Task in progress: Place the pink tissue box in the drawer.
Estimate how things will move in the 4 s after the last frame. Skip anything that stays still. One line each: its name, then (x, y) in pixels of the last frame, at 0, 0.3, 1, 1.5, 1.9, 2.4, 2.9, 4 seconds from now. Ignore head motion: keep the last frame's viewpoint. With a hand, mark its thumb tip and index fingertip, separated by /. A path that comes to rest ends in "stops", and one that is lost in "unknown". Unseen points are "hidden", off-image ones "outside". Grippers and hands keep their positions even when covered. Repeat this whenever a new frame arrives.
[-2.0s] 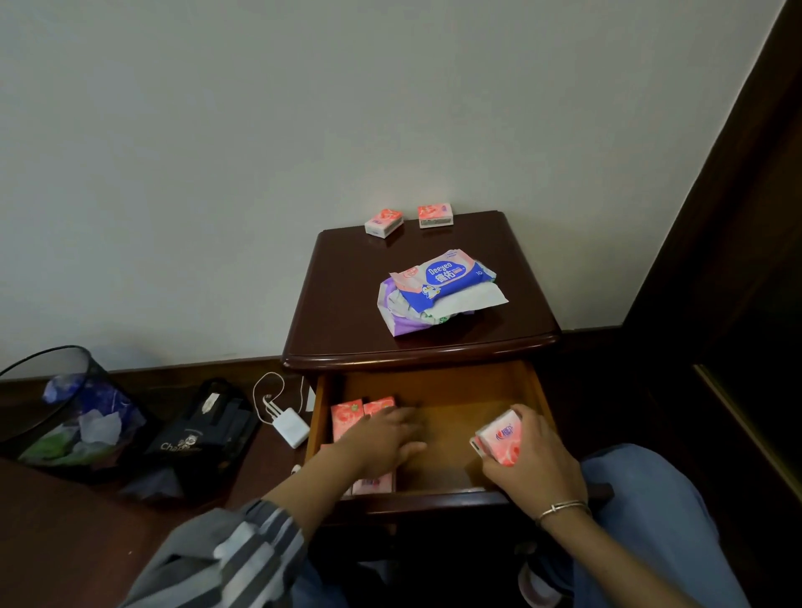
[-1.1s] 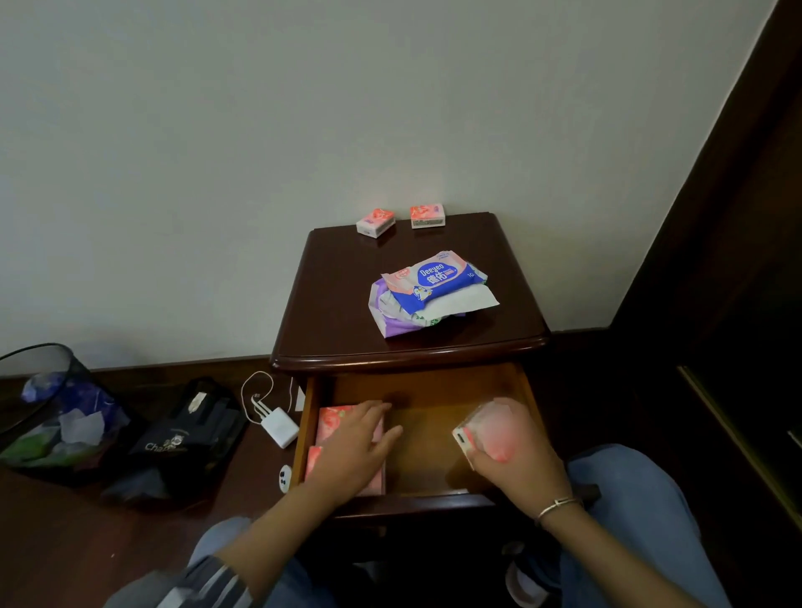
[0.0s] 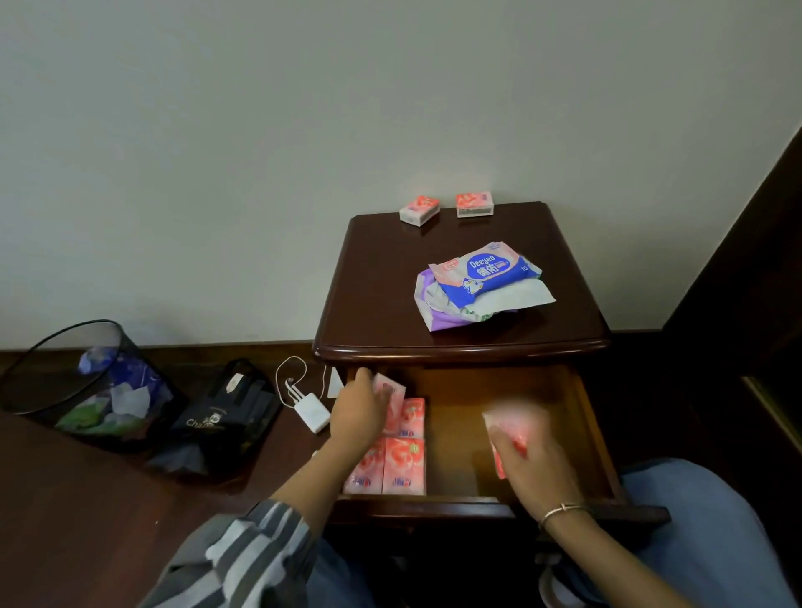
pink pocket tissue pack: (511, 439) (493, 432) (404, 414) (408, 398) stops
pink pocket tissue pack: (388, 402) (378, 410) (378, 414) (370, 408) stops
pink pocket tissue pack: (420, 209) (420, 209) (420, 209) (420, 209) (420, 209) (421, 212) (398, 228) (460, 432)
left hand: (385, 382)/(373, 375) (362, 405)/(360, 380) (376, 412)/(379, 384) (354, 388)/(362, 372) (386, 248)/(386, 237) (415, 207)/(404, 209) (404, 230)/(387, 233) (464, 419)/(441, 392)
right hand: (494, 426)/(516, 409) (485, 415)/(494, 411) (406, 393)/(408, 412) (529, 350)/(498, 371) (535, 230)/(530, 228) (477, 197)/(473, 197) (473, 200)/(495, 195) (513, 318)/(529, 266)

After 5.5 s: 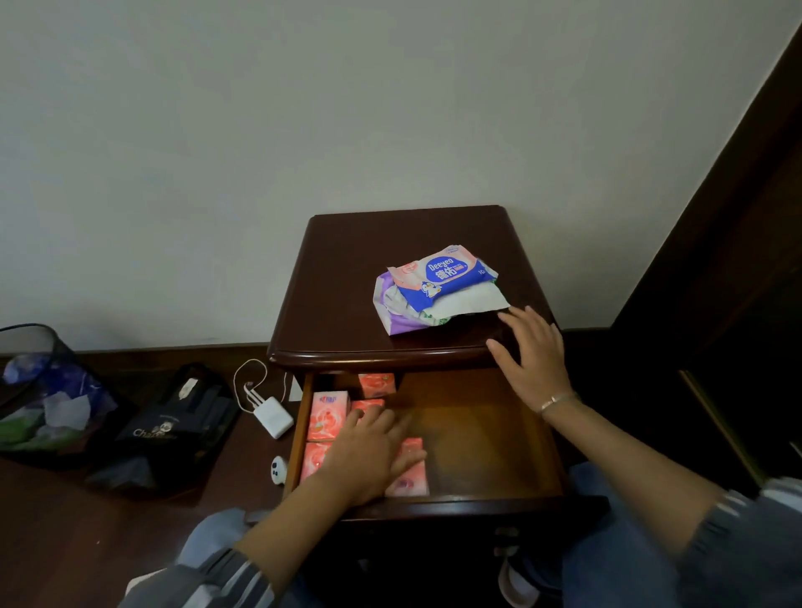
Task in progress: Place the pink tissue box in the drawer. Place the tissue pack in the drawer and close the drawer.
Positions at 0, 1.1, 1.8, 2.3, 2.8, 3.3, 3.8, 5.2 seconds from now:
pink pocket tissue pack: (377, 384) (364, 385) (400, 395) (362, 414) stops
white and green tissue pack: (459, 303) (459, 303) (459, 303) (459, 303) (459, 303) (459, 303) (459, 303) (435, 311)
purple tissue pack: (399, 317) (399, 317) (399, 317) (399, 317) (399, 317) (399, 317) (403, 320) (433, 338)
left hand: (421, 446)/(410, 412) (324, 423)/(305, 385) (345, 428)/(323, 390) (337, 424)/(315, 390) (331, 421)/(311, 389) (357, 297)/(342, 280) (390, 294)/(385, 295) (405, 293)/(398, 295)
right hand: (492, 338)/(498, 315) (365, 394)/(380, 375) (401, 388)/(407, 395) (360, 400)/(360, 406) (402, 433)/(404, 455) (501, 294)/(503, 287) (450, 270)/(467, 258) (468, 271)/(470, 236)

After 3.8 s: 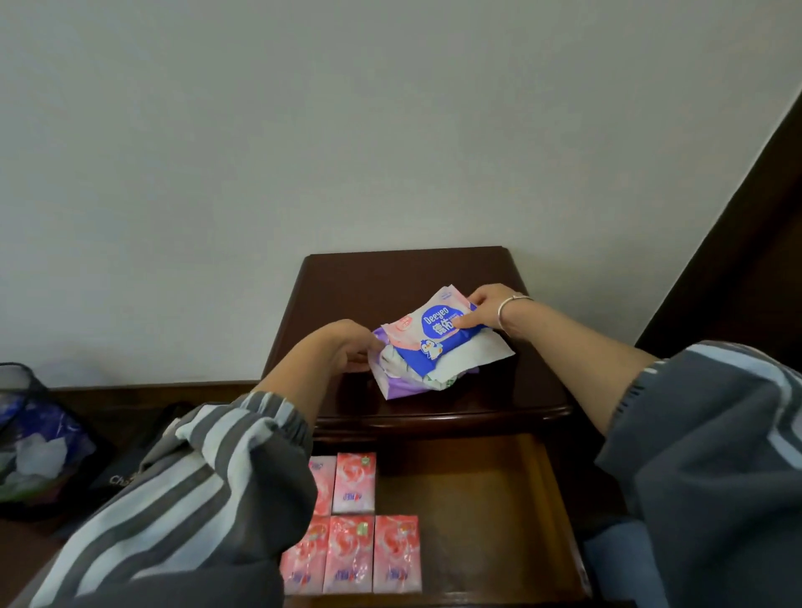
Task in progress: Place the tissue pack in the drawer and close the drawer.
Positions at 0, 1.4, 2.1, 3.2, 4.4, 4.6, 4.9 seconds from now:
blue and pink wet wipes pack: (434, 327) (447, 337) (546, 504) (456, 591) stops
white and green tissue pack: (461, 359) (434, 371) (333, 344) (424, 425) (524, 511) (509, 498) (515, 494)
purple tissue pack: (399, 380) (431, 404) (354, 413) (441, 540) (353, 514) (357, 523) (361, 520)
left hand: (385, 350)/(380, 348) (401, 351)/(393, 352) (302, 394)/(308, 394) (402, 497)/(381, 459) (335, 513)/(324, 494) (339, 524)/(327, 504) (343, 518)/(332, 497)
right hand: (450, 324)/(469, 308) (470, 326)/(472, 288) (554, 515)/(577, 535) (471, 455)/(462, 454) (563, 536)/(557, 511) (534, 501)/(543, 471) (500, 525)/(506, 464)

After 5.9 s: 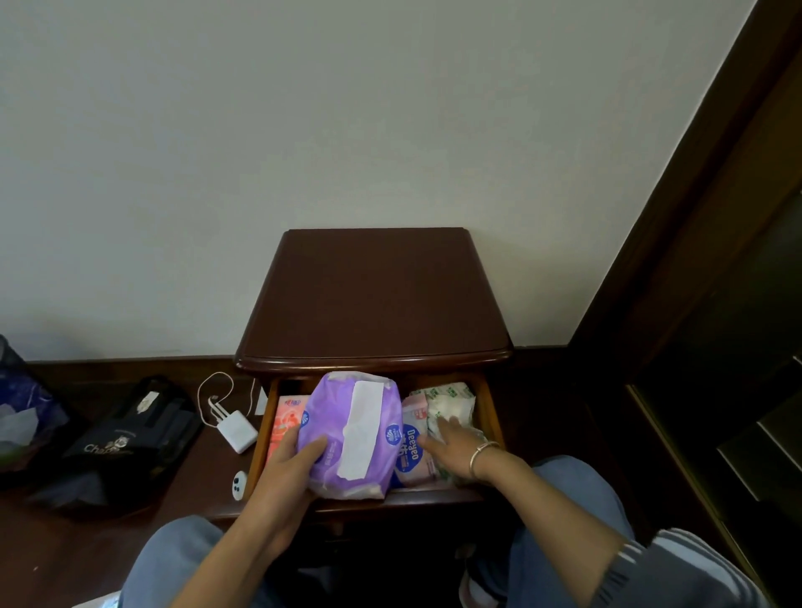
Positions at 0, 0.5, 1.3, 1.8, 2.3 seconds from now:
white and green tissue pack: (450, 414) (471, 403) (471, 403) hidden hidden
purple tissue pack: (352, 434) (424, 426) (417, 401) hidden hidden
dark wooden drawer with brown interior: (380, 439) (380, 439) (379, 405) (383, 373) (383, 373)
left hand: (331, 434)/(325, 420) (413, 430)/(409, 421) (335, 468)/(317, 375) (326, 396)/(311, 357) (320, 527)/(326, 529)
right hand: (417, 438)/(441, 416) (458, 448)/(452, 444) (464, 480)/(483, 371) (471, 410)/(483, 373) (470, 488)/(442, 500)

